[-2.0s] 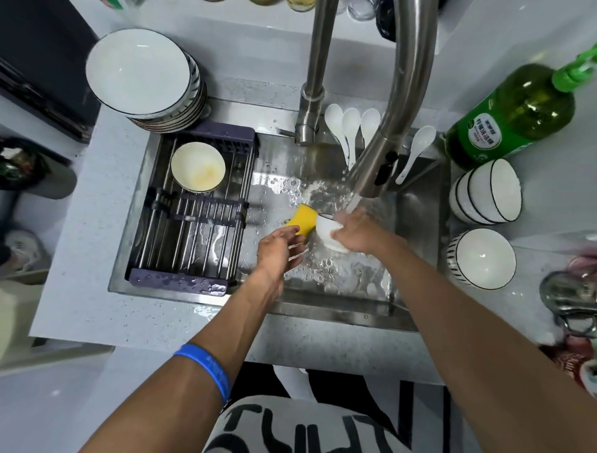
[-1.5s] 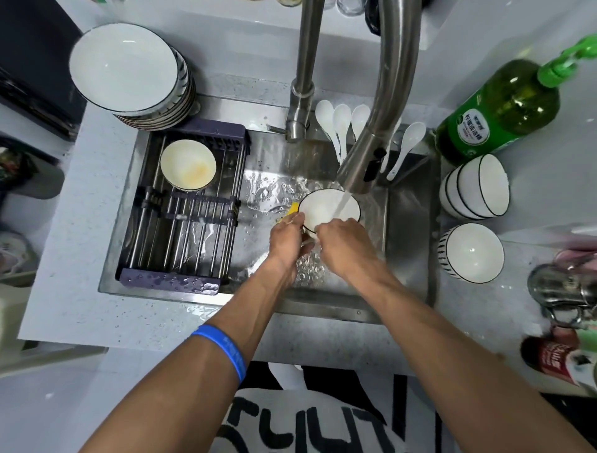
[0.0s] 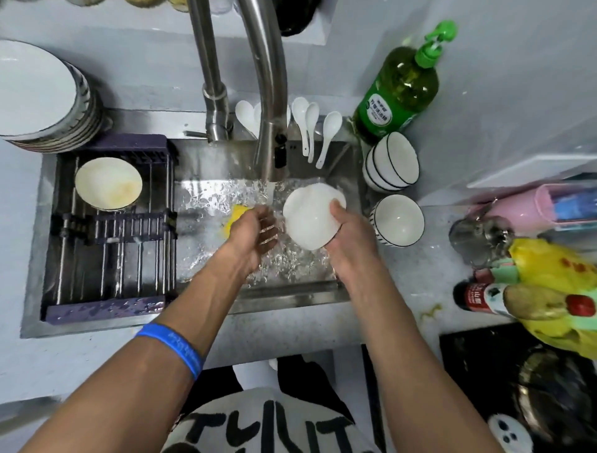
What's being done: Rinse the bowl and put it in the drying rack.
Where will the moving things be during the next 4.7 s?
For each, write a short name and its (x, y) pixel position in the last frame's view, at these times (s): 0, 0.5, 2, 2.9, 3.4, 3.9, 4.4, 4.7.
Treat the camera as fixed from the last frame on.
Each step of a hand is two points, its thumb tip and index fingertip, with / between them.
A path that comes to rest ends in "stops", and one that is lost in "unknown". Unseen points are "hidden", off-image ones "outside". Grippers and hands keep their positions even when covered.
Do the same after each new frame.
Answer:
white bowl with black rim: (313, 216) (400, 213) (396, 216) stops
white bowl with dark stripes: (108, 184) (108, 184) (264, 202) (262, 202) (261, 204) (278, 204) (278, 202) (274, 200)
left hand: (270, 214)/(275, 215) (271, 218)/(278, 218) (259, 210)/(248, 210) (220, 200)/(228, 201) (229, 205)/(237, 208) (220, 212)/(231, 205) (228, 210)/(241, 208) (304, 194)/(300, 207)
right hand: (334, 205)/(329, 204) (383, 226)/(384, 229) (263, 232)/(263, 208) (276, 199)/(273, 203) (270, 209)/(267, 212) (265, 220)/(271, 224) (262, 214)/(269, 220) (289, 214)/(279, 215)

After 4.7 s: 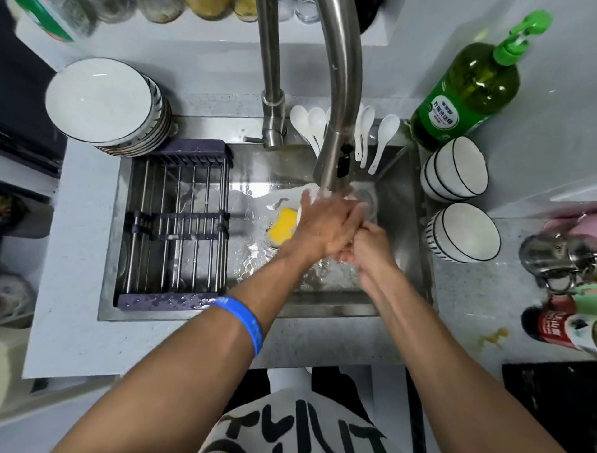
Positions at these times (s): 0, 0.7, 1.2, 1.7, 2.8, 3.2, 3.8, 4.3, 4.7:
white bowl with dark stripes: (331, 207) (309, 201) (320, 200) (311, 212) (334, 197) (307, 197) (315, 207) (313, 208) (318, 205)
left hand: (363, 202)/(357, 215) (296, 176)/(308, 186) (322, 231)/(320, 201) (291, 209)/(291, 209) (318, 191)/(317, 191) (290, 171)/(302, 181) (318, 241)/(327, 223) (312, 209)/(309, 202) (299, 207)/(305, 201)
right hand: (345, 222)/(335, 223) (335, 210)/(317, 216) (339, 215)/(333, 183) (305, 246)/(305, 238) (325, 222)/(317, 220) (316, 196)/(311, 189) (328, 199)/(317, 211) (343, 213)/(335, 177) (336, 211)/(341, 179)

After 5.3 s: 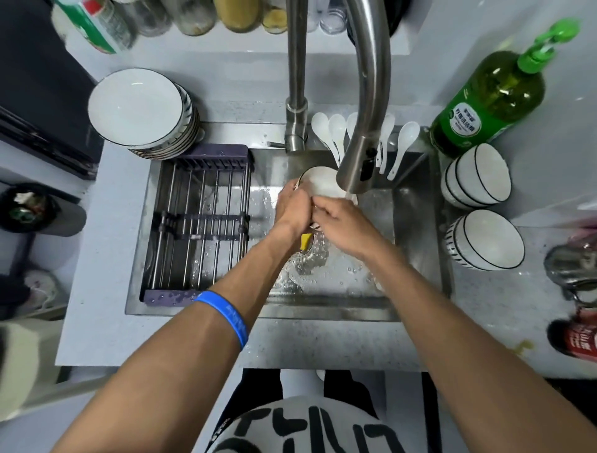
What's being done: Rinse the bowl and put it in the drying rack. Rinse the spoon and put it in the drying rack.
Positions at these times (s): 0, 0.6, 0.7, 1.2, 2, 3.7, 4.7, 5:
white bowl with dark stripes: (326, 191) (352, 215) (336, 218) (338, 202) (510, 221) (498, 233) stops
bunch of white ceramic spoons: (335, 134) (335, 134) (335, 134) (335, 134) (335, 134) (324, 200) (339, 227) (350, 221)
left hand: (308, 185)/(310, 184) (335, 186)/(339, 186) (362, 181)/(358, 191) (310, 179)/(325, 182) (346, 215)/(358, 213) (328, 219)/(337, 223) (327, 196)/(346, 205) (340, 208)/(343, 199)
right hand: (316, 218)/(316, 227) (351, 252)/(336, 249) (348, 257)/(334, 251) (342, 203)/(338, 195) (502, 243)/(490, 239) (331, 229)/(327, 240) (339, 202)/(335, 211) (375, 191)/(373, 189)

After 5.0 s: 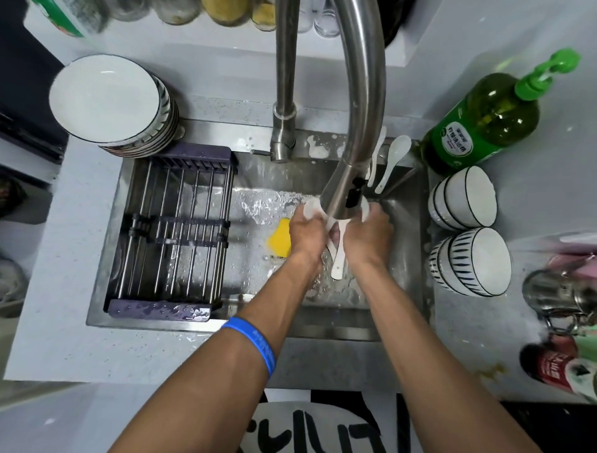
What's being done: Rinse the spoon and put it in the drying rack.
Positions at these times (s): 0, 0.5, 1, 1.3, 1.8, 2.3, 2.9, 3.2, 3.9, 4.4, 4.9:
bunch of white ceramic spoons: (334, 234) (319, 234) (311, 235) (313, 232) (304, 233) (318, 232) (323, 237) (322, 243) (367, 206) (475, 196) (474, 200)
left hand: (324, 222)/(328, 212) (311, 209)/(318, 224) (311, 214)/(312, 221) (312, 226)/(319, 228) (302, 230)/(306, 226) (315, 217)/(331, 228) (306, 201)/(333, 214) (315, 194)/(337, 207) (359, 182)/(385, 217) (337, 195)/(353, 207) (324, 204)/(334, 206)
right hand: (361, 208)/(360, 205) (323, 222)/(323, 222) (311, 215)/(317, 215) (320, 214)/(324, 216) (310, 202)/(313, 210) (313, 206)/(326, 211) (324, 209)/(324, 213) (316, 197)/(322, 195) (365, 222)/(354, 223) (489, 185)/(470, 191) (409, 201)/(399, 206)

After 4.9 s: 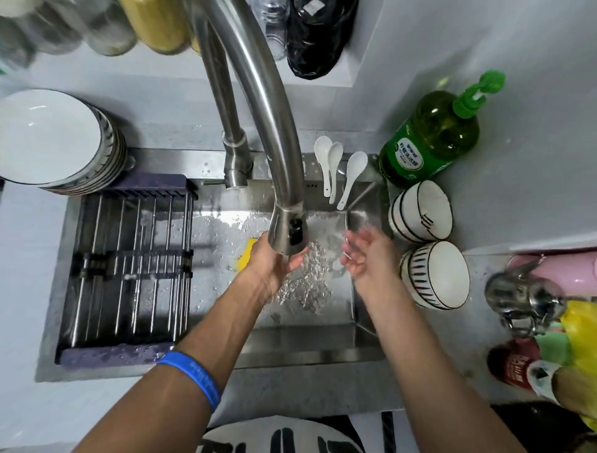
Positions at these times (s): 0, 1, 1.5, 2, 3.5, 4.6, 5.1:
bunch of white ceramic spoons: (338, 167) (270, 235) (267, 257) (259, 255) (288, 260) (265, 259) (269, 255)
left hand: (285, 230)/(297, 230) (263, 212)/(286, 235) (268, 236)/(272, 235) (255, 235)/(251, 235) (276, 257)/(284, 255) (263, 243)/(278, 249) (259, 229)/(284, 242)
right hand: (368, 223)/(359, 228) (272, 257)/(269, 271) (268, 237)/(267, 261) (267, 231)/(267, 245) (293, 255)/(297, 241) (269, 240)/(279, 236) (266, 232)/(274, 235)

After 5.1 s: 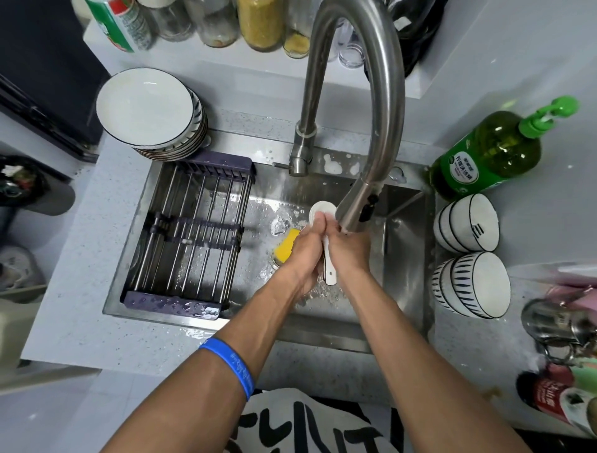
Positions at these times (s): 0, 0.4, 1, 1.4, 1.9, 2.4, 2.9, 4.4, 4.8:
bunch of white ceramic spoons: (326, 235) (320, 226) (327, 232) (316, 235) (335, 233) (330, 219) (518, 219) (494, 239) (494, 239)
steel faucet with spray head: (358, 204) (358, 204) (358, 204) (358, 204) (358, 204) (358, 204) (358, 204) (367, 188) (383, 158)
left hand: (320, 211)/(338, 227) (327, 232)/(327, 228) (327, 236)/(328, 251) (318, 228)/(323, 249) (332, 225)/(339, 248) (327, 234)/(329, 241) (347, 238)/(354, 245) (303, 227)/(313, 228) (292, 224)/(303, 225)
right hand: (325, 215)/(329, 220) (318, 205)/(319, 225) (333, 202)/(324, 207) (320, 203)/(314, 206) (355, 205)/(337, 205) (316, 225)/(311, 232) (475, 227)/(466, 232) (352, 180)/(366, 194) (373, 153)/(385, 157)

